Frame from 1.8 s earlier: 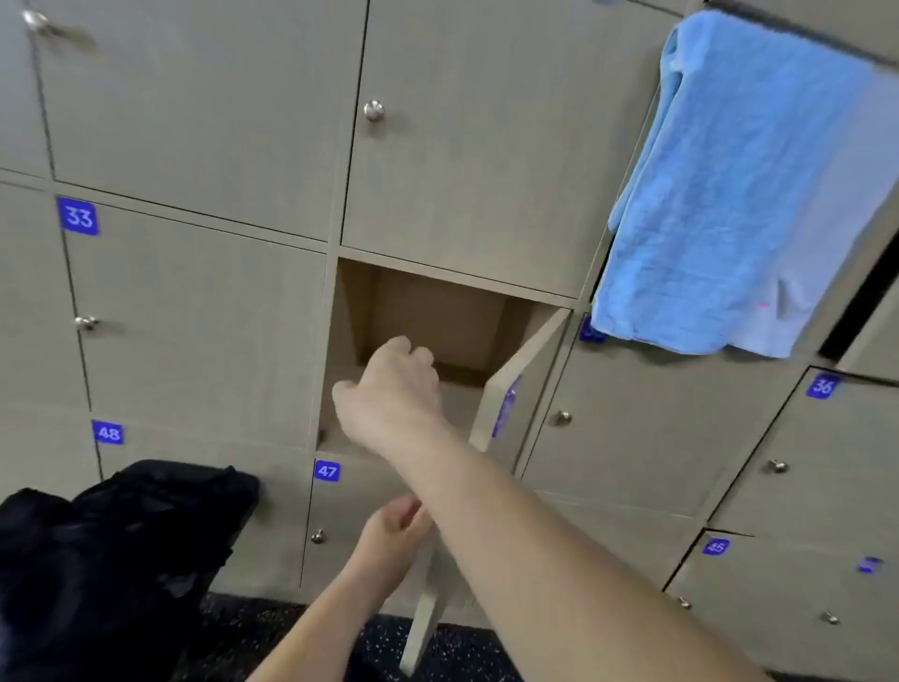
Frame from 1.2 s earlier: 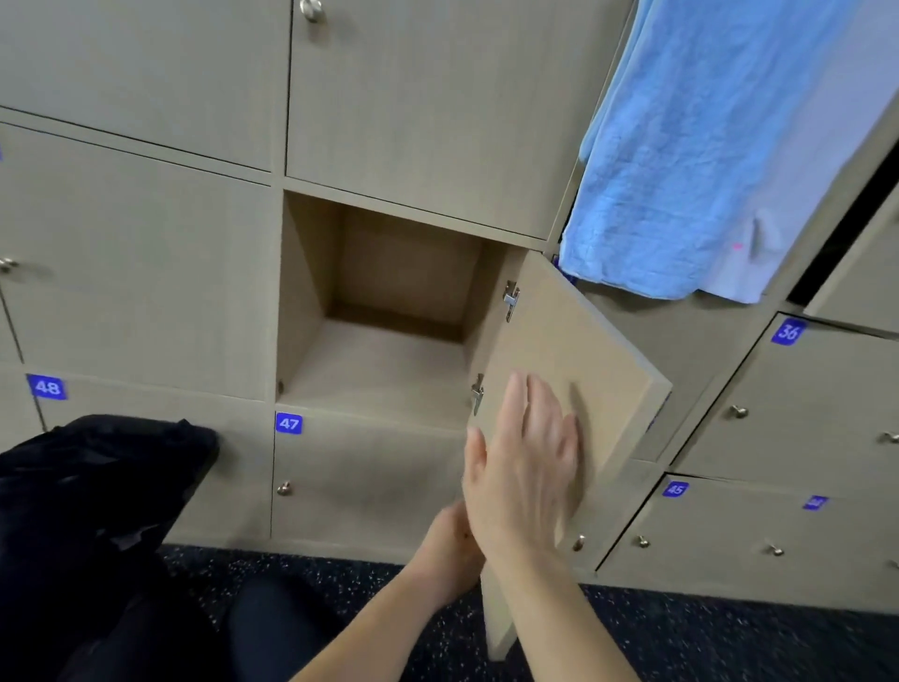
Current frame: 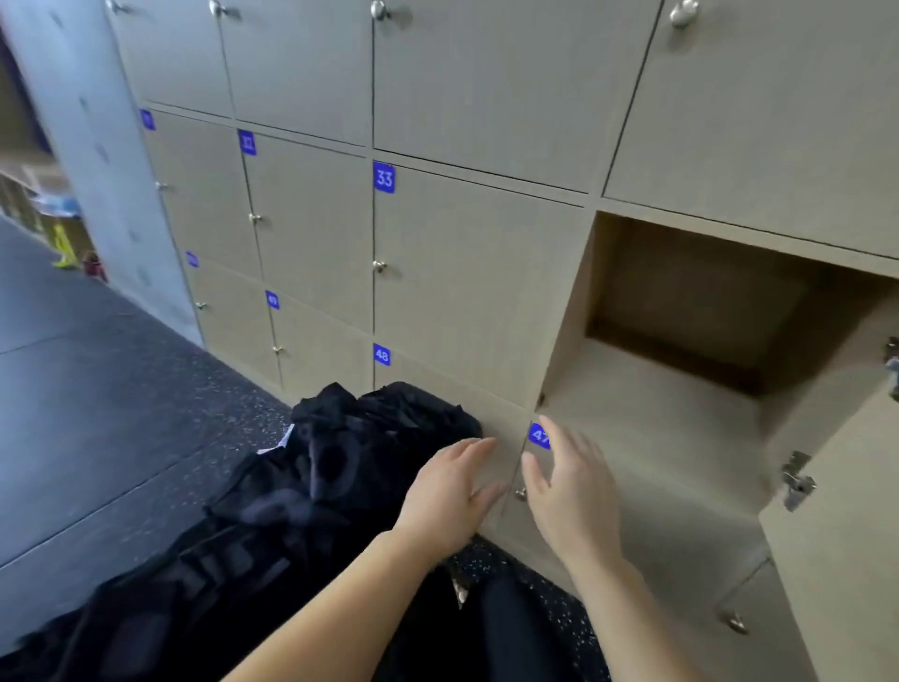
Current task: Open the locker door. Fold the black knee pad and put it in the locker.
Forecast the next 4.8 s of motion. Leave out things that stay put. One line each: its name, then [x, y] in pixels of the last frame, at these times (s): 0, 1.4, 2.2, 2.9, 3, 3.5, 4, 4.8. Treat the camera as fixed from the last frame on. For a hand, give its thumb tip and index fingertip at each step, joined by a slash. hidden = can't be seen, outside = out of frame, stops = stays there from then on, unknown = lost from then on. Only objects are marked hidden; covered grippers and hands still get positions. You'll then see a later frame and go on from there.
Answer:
black knee pad: [330, 461] [332, 431] [443, 297] [599, 306] [620, 310] [671, 264] [692, 273] [671, 318]
left hand: [507, 474]/[492, 428] [315, 381]/[313, 376] [414, 259]/[412, 256] [562, 287]/[564, 295] [568, 308]/[572, 304] [606, 225]/[591, 254] [618, 208]/[594, 253] [641, 297]/[624, 324]
right hand: [526, 455]/[541, 420] [347, 379]/[340, 377] [457, 247]/[453, 239] [605, 287]/[597, 279] [623, 290]/[614, 287] [681, 253]/[678, 264] [705, 226]/[700, 256] [657, 353]/[643, 343]

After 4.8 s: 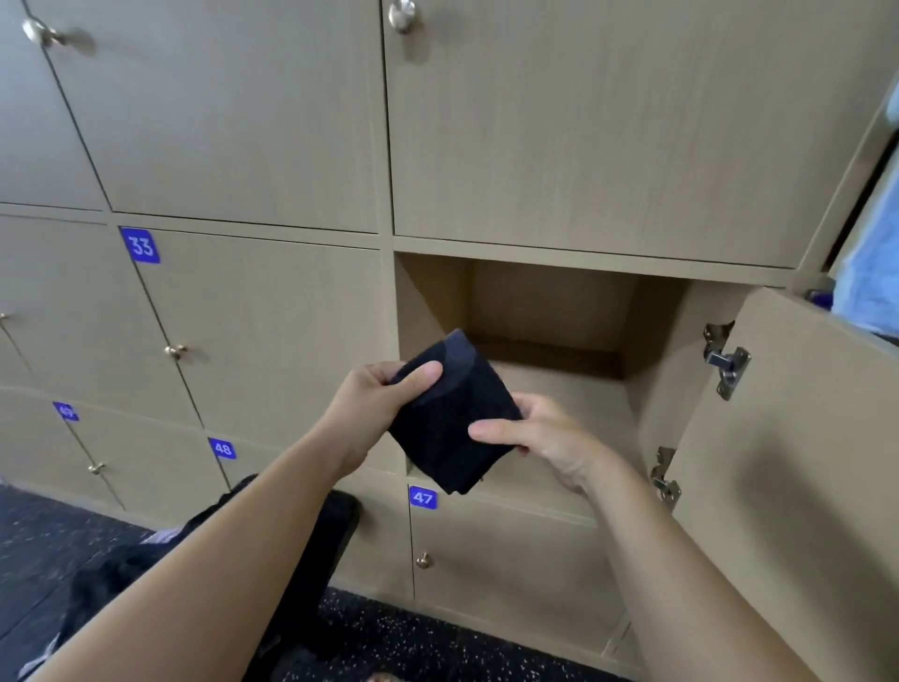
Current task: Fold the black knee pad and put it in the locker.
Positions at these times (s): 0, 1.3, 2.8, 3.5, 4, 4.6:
black knee pad: [452, 413] [545, 474] [533, 467] stops
black knee pad: [133, 661] [133, 661] [133, 661] [133, 661] [133, 661] [89, 604]
left hand: [441, 364]/[440, 391] [518, 455]/[510, 440] [284, 535]/[269, 490] [18, 681]/[3, 659] [62, 662]/[53, 638] [20, 541]/[49, 519]
right hand: [472, 432]/[464, 412] [578, 453]/[585, 449] [370, 483]/[379, 450] [70, 602]/[87, 594] [89, 615]/[103, 604] [95, 505]/[92, 506]

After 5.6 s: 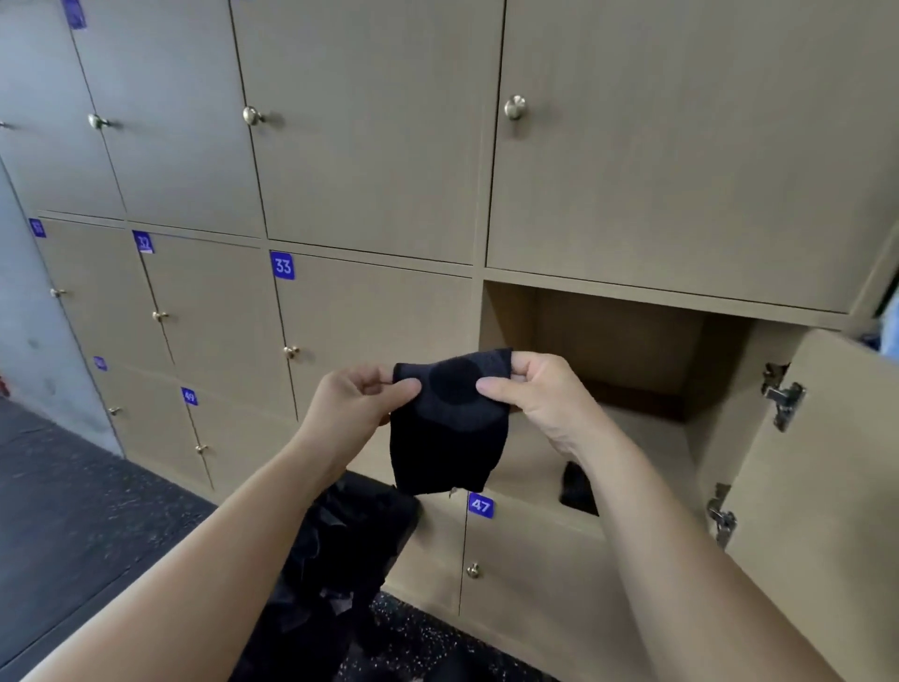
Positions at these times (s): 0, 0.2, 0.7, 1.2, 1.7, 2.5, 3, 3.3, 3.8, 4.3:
black knee pad: [449, 425] [468, 419] [488, 406] [495, 452] [538, 450] [580, 507] [600, 486] stops
left hand: [415, 388]/[415, 392] [432, 374]/[433, 382] [452, 351]/[445, 377] [522, 415]/[496, 416] [505, 395]/[489, 435] [553, 485]/[559, 497] [577, 465]/[570, 465] [573, 474]/[567, 468] [582, 491]/[578, 486] [572, 476]/[573, 459]
right hand: [481, 380]/[470, 372] [514, 371]/[517, 390] [529, 337]/[540, 371] [506, 375]/[530, 401] [560, 428]/[554, 430] [616, 506]/[622, 507] [629, 482]/[633, 485] [625, 491]/[630, 494] [619, 498]/[623, 490] [611, 485]/[617, 468]

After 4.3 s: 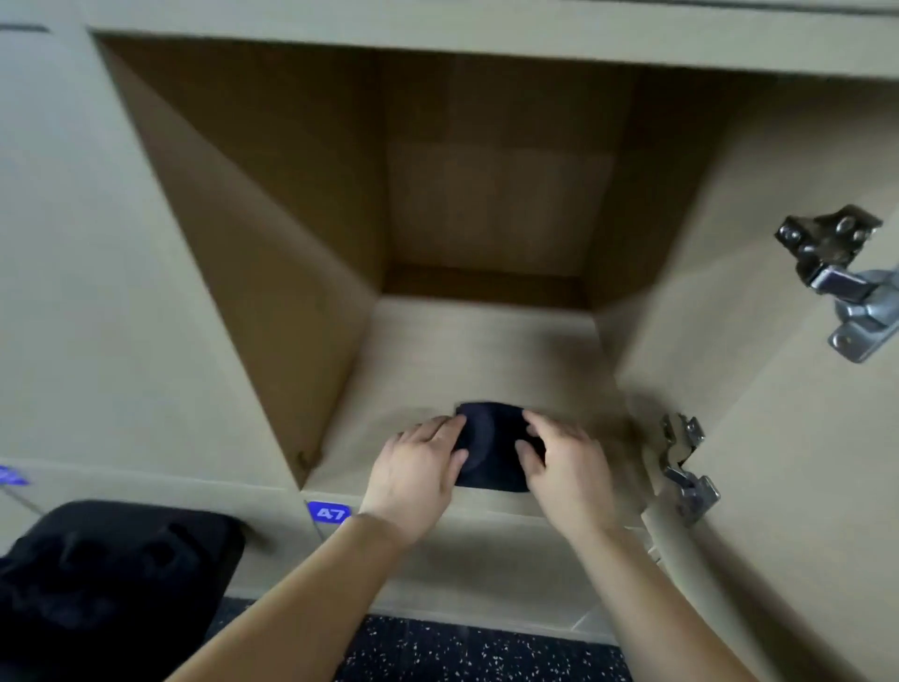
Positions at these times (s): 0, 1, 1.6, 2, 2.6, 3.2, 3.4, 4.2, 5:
left hand: [460, 448]/[459, 416] outside outside outside unknown
right hand: [519, 447]/[524, 415] outside outside outside unknown

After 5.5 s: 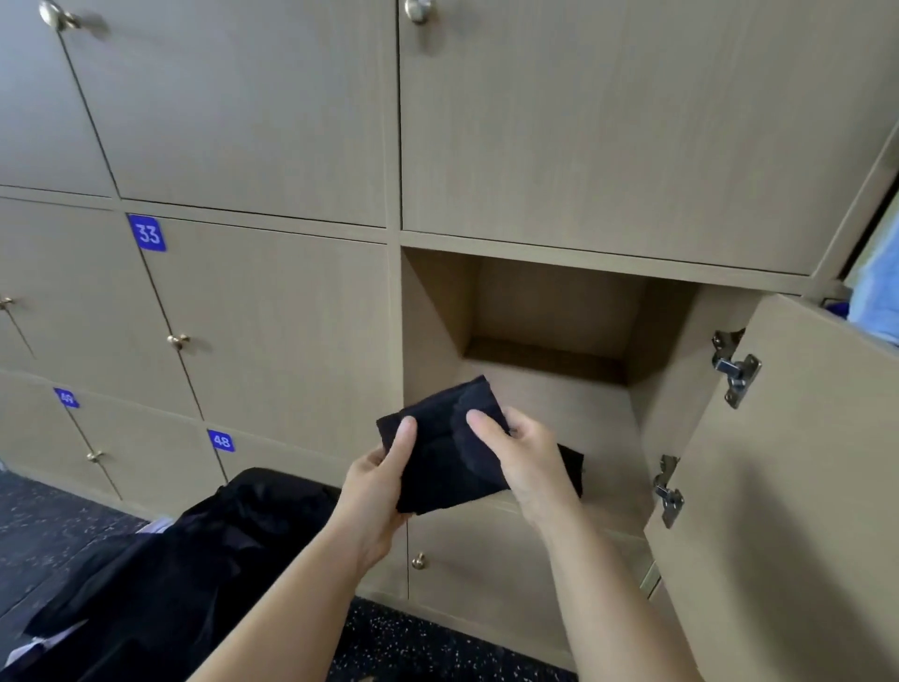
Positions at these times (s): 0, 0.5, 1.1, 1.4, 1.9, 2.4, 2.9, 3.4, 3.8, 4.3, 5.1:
black knee pad: [444, 449] [505, 510] [542, 462] [545, 467] [546, 468] [538, 467] stops
black knee pad: hidden hidden hidden hidden hidden hidden [149, 606] [149, 606] [149, 606] [138, 595] [140, 431]
left hand: [416, 415]/[434, 436] [476, 475]/[470, 501] [522, 438]/[521, 442] [526, 445]/[521, 439] [527, 481]/[529, 461] [503, 454]/[503, 428] [278, 550]/[275, 510] [33, 657]/[28, 628] [66, 607]/[51, 585] [54, 575]/[52, 568] [115, 407]/[115, 362]
right hand: [468, 414]/[463, 428] [543, 485]/[548, 511] [573, 448]/[579, 448] [575, 453]/[581, 451] [572, 478]/[574, 457] [548, 453]/[557, 432] [334, 511]/[344, 479] [141, 576]/[152, 551] [109, 547]/[120, 536] [130, 535]/[130, 518] [179, 350]/[161, 346]

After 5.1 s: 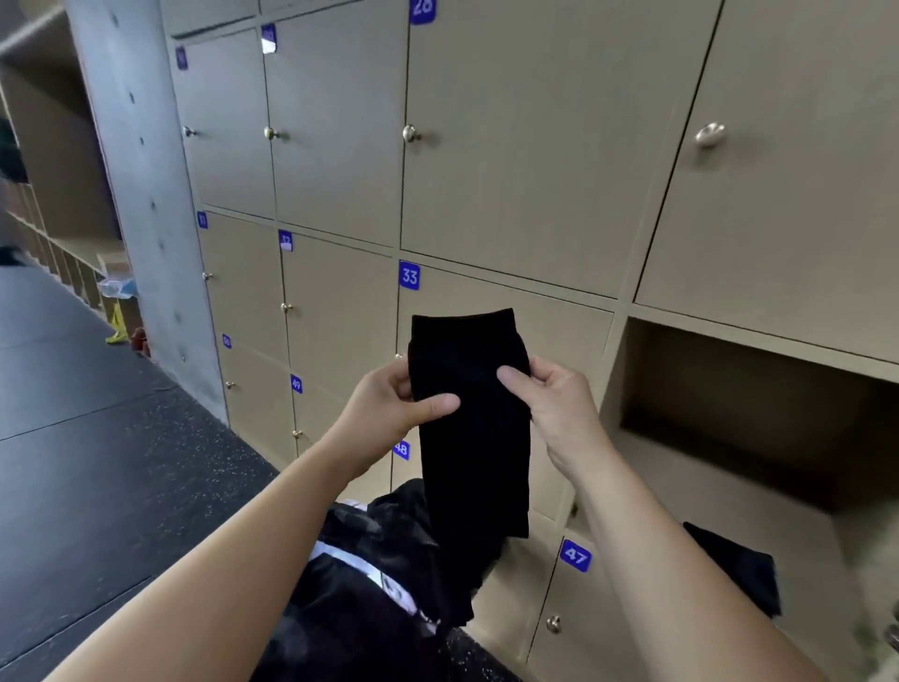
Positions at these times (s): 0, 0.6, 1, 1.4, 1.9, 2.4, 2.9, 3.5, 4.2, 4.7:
black knee pad: [472, 422] [540, 407] [566, 406] [559, 434] [595, 477] [627, 456] [667, 509] [689, 610] [728, 559] [725, 564]
left hand: [456, 400]/[452, 370] [521, 352]/[535, 328] [510, 356]/[540, 349] [505, 356]/[537, 389] [595, 417]/[601, 428] [614, 435]/[606, 441] [636, 461]/[639, 481] [654, 564]/[670, 576] [706, 526]/[705, 524] [707, 534]/[700, 509]
right hand: [498, 370]/[490, 365] [579, 366]/[563, 349] [612, 355]/[593, 336] [599, 385]/[583, 366] [594, 431]/[585, 413] [659, 418]/[647, 429] [728, 470]/[729, 522] [750, 600]/[751, 631] [783, 549]/[784, 550] [777, 565]/[782, 547]

